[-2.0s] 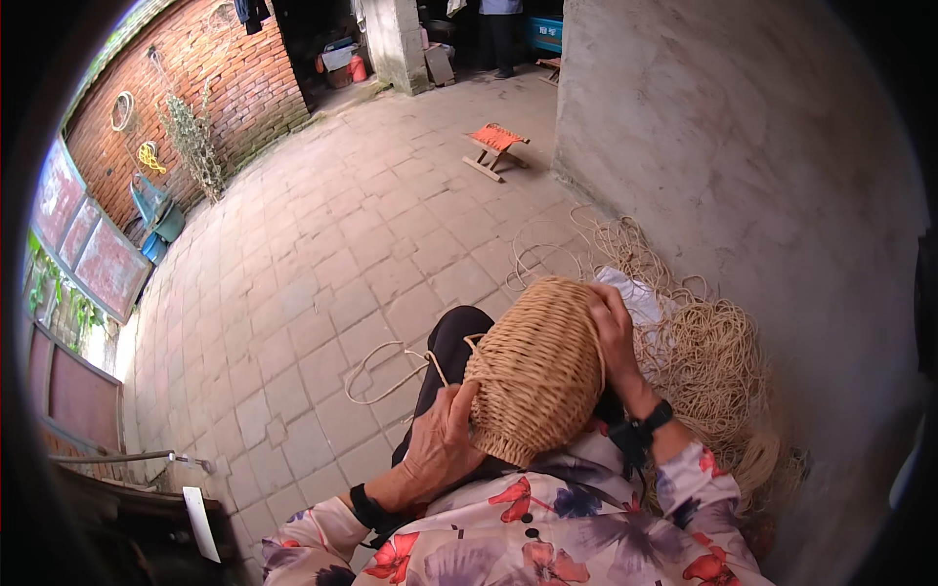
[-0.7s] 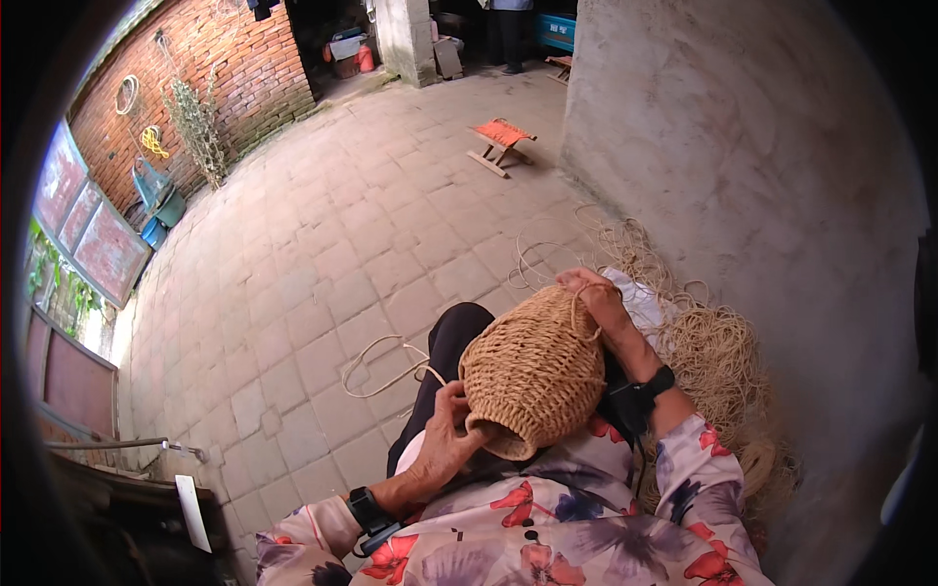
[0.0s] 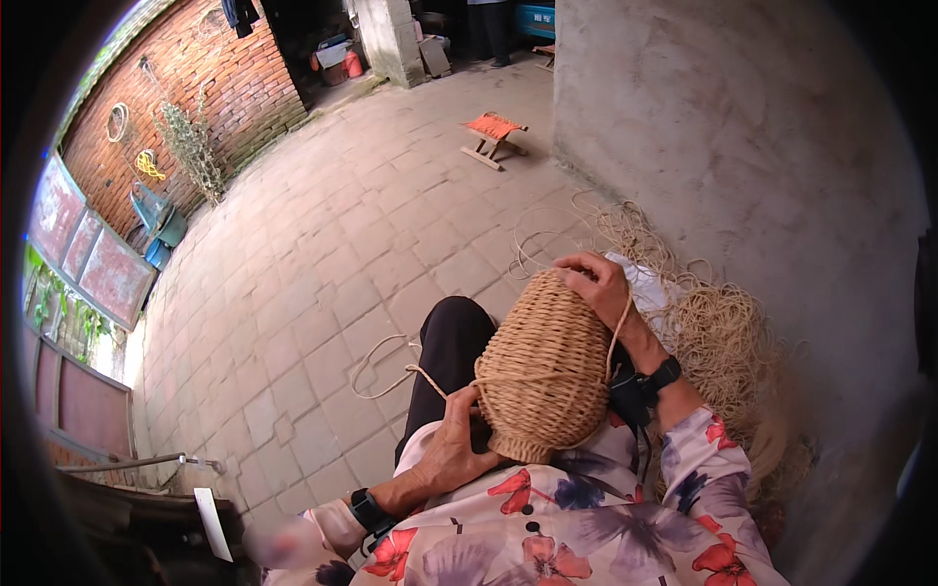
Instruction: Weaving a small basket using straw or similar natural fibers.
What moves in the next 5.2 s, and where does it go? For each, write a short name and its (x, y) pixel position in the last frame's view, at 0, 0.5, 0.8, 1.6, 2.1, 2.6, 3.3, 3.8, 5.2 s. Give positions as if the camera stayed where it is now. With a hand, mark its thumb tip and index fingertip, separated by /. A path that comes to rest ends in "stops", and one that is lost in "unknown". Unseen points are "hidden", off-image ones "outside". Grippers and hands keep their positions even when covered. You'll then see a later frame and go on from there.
woven straw basket: (545, 366) (539, 379) (526, 383) (531, 368) (531, 368) (521, 360) stops
straw weaving cord: (410, 369) (407, 364) (403, 348) (392, 274) (494, 282) (532, 357) (539, 373) (516, 371) (521, 373)
left hand: (509, 452)/(481, 391) (391, 382)/(399, 368) (387, 355)/(385, 318) (369, 279)/(378, 269) (482, 269)/(489, 245) (500, 395)/(501, 375) (505, 408)/(506, 392) (507, 406)/(509, 387) (501, 386)/(507, 376)
right hand: (563, 277)/(561, 271) (546, 294)/(547, 289) (526, 299)/(526, 295) (617, 245)/(614, 235) (528, 252)/(493, 271) (544, 363)/(543, 350) (561, 389)/(554, 376) (537, 390)/(533, 383) (542, 373)/(529, 362)

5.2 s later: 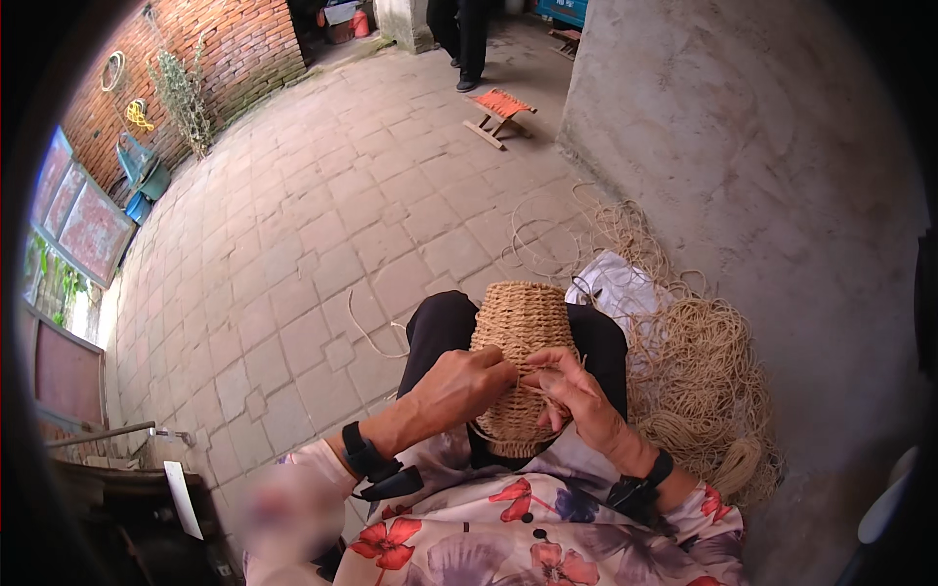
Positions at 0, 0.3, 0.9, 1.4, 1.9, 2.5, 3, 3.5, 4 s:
straw weaving cord: (525, 378) (530, 374) (558, 359) (558, 363) (576, 364) (513, 353) (549, 379) (554, 383) (536, 383)
left hand: (499, 386)/(507, 377) (506, 386)/(507, 376) (488, 381)/(476, 366) (454, 354)/(463, 374) (402, 356)/(399, 354) (447, 331)/(451, 318) (494, 396)/(496, 378) (494, 398)/(496, 379) (496, 400)/(495, 387)
right hand: (546, 380)/(531, 365) (554, 384)/(540, 362) (580, 293)/(576, 288) (585, 364)/(584, 345) (644, 341)/(641, 337) (530, 358)/(508, 358) (589, 383)/(575, 372) (575, 378)/(567, 371) (553, 386)/(547, 381)

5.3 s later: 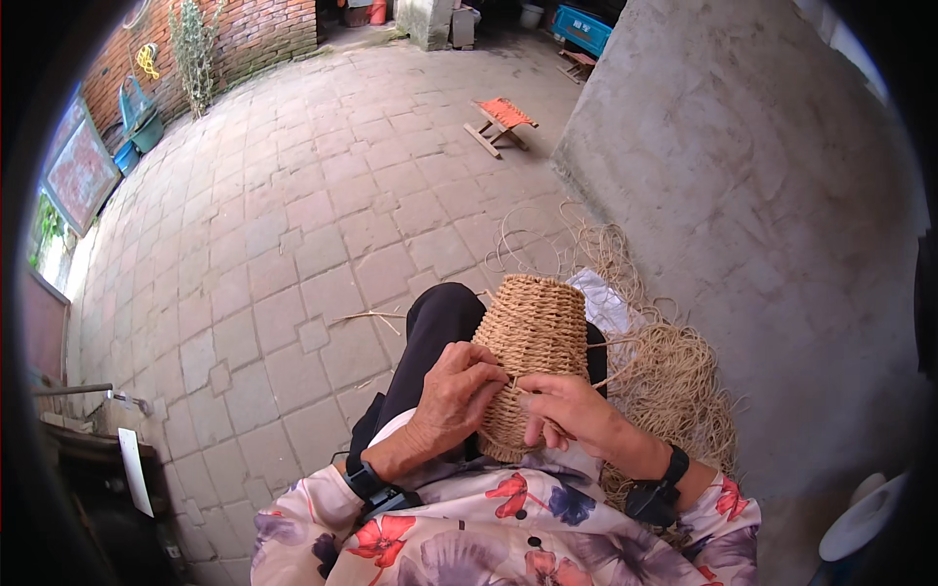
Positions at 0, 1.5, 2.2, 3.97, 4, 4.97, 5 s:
woven straw basket: (531, 360) (523, 379) (528, 374) (533, 370) stops
straw weaving cord: (516, 384) (408, 347) (377, 352) (314, 387) (315, 398) (426, 353) (427, 352)
left hand: (497, 387)/(500, 377) (376, 338)/(376, 316) (317, 322)/(315, 312) (184, 361)/(180, 352) (175, 368)/(170, 359) (433, 385)/(423, 383) (433, 384)/(423, 382)
right hand: (523, 401)/(512, 392) (539, 293)/(522, 292) (538, 293)/(522, 290) (547, 300)/(530, 292) (550, 300)/(532, 292) (542, 294)/(531, 294) (543, 293)/(532, 294)

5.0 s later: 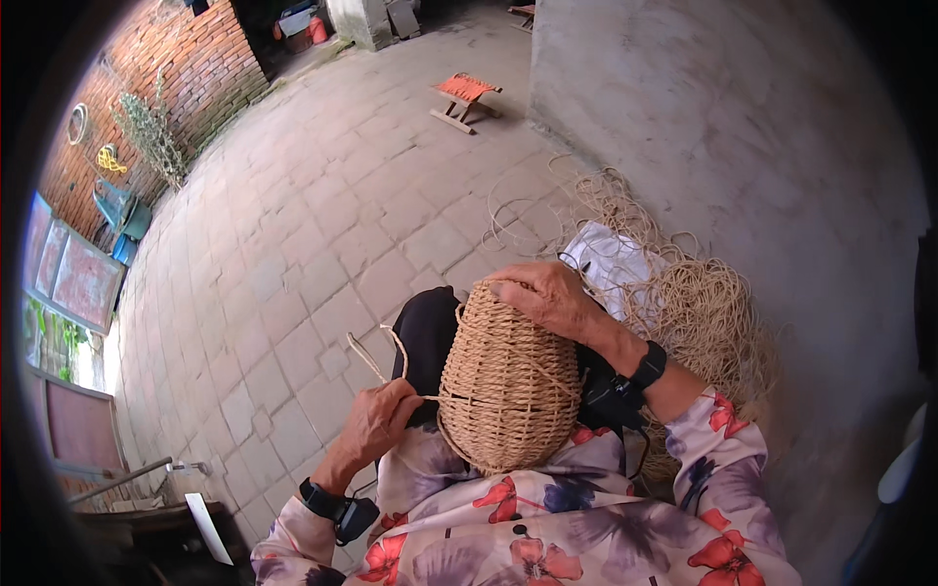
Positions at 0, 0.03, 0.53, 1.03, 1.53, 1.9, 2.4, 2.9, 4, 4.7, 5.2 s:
woven straw basket: (509, 378) (508, 377) (520, 371) (520, 371) (520, 371) (520, 371) (509, 385) (538, 381) (526, 375) (505, 344) (513, 351)
straw weaving cord: (403, 374) (404, 372) (410, 380) (411, 376) (413, 378) (417, 387) (407, 367) (387, 308) (478, 350) (516, 428) (514, 372)
left hand: (420, 402)/(410, 402) (419, 401)/(410, 401) (405, 391)/(401, 397) (404, 388)/(403, 397) (408, 389)/(409, 398) (415, 393)/(411, 399) (424, 392)/(422, 391) (490, 328)/(516, 327) (471, 351)/(495, 349) (538, 370)/(529, 364) (482, 374)/(490, 366)
right hand: (500, 287)/(495, 287) (501, 286)/(496, 286) (563, 284)/(564, 276) (556, 402)/(564, 395) (553, 406)/(561, 404) (570, 360)/(576, 344) (482, 298)/(486, 287) (610, 324)/(620, 288) (515, 360)/(465, 341) (553, 499)/(522, 503) (558, 374)/(545, 368)

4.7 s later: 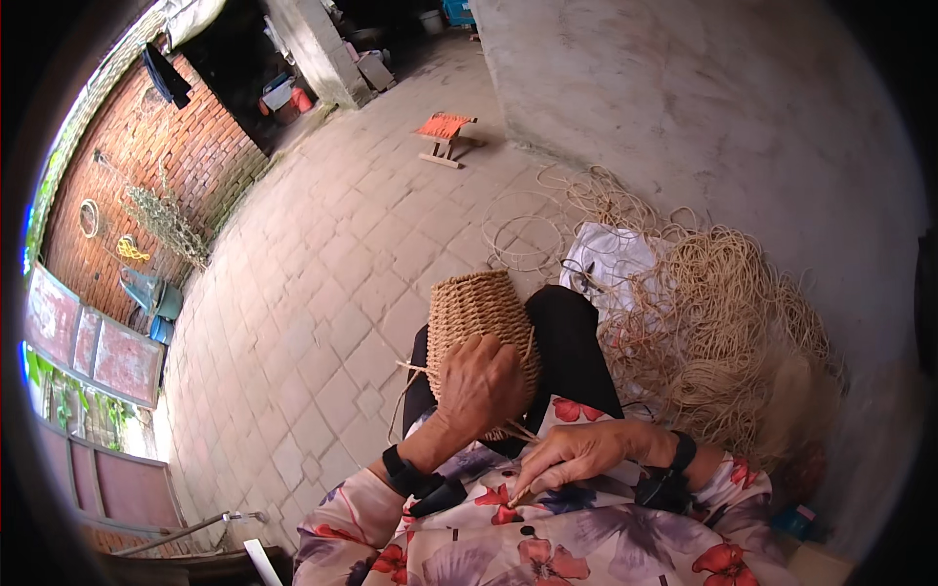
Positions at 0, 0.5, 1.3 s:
straw weaving cord: (516, 431) (508, 377) (503, 379)
left hand: (518, 368)/(506, 363) (458, 378)/(460, 367) (488, 392)/(488, 379)
right hand: (542, 493)/(513, 499) (537, 368)/(525, 365) (522, 384)/(511, 376)

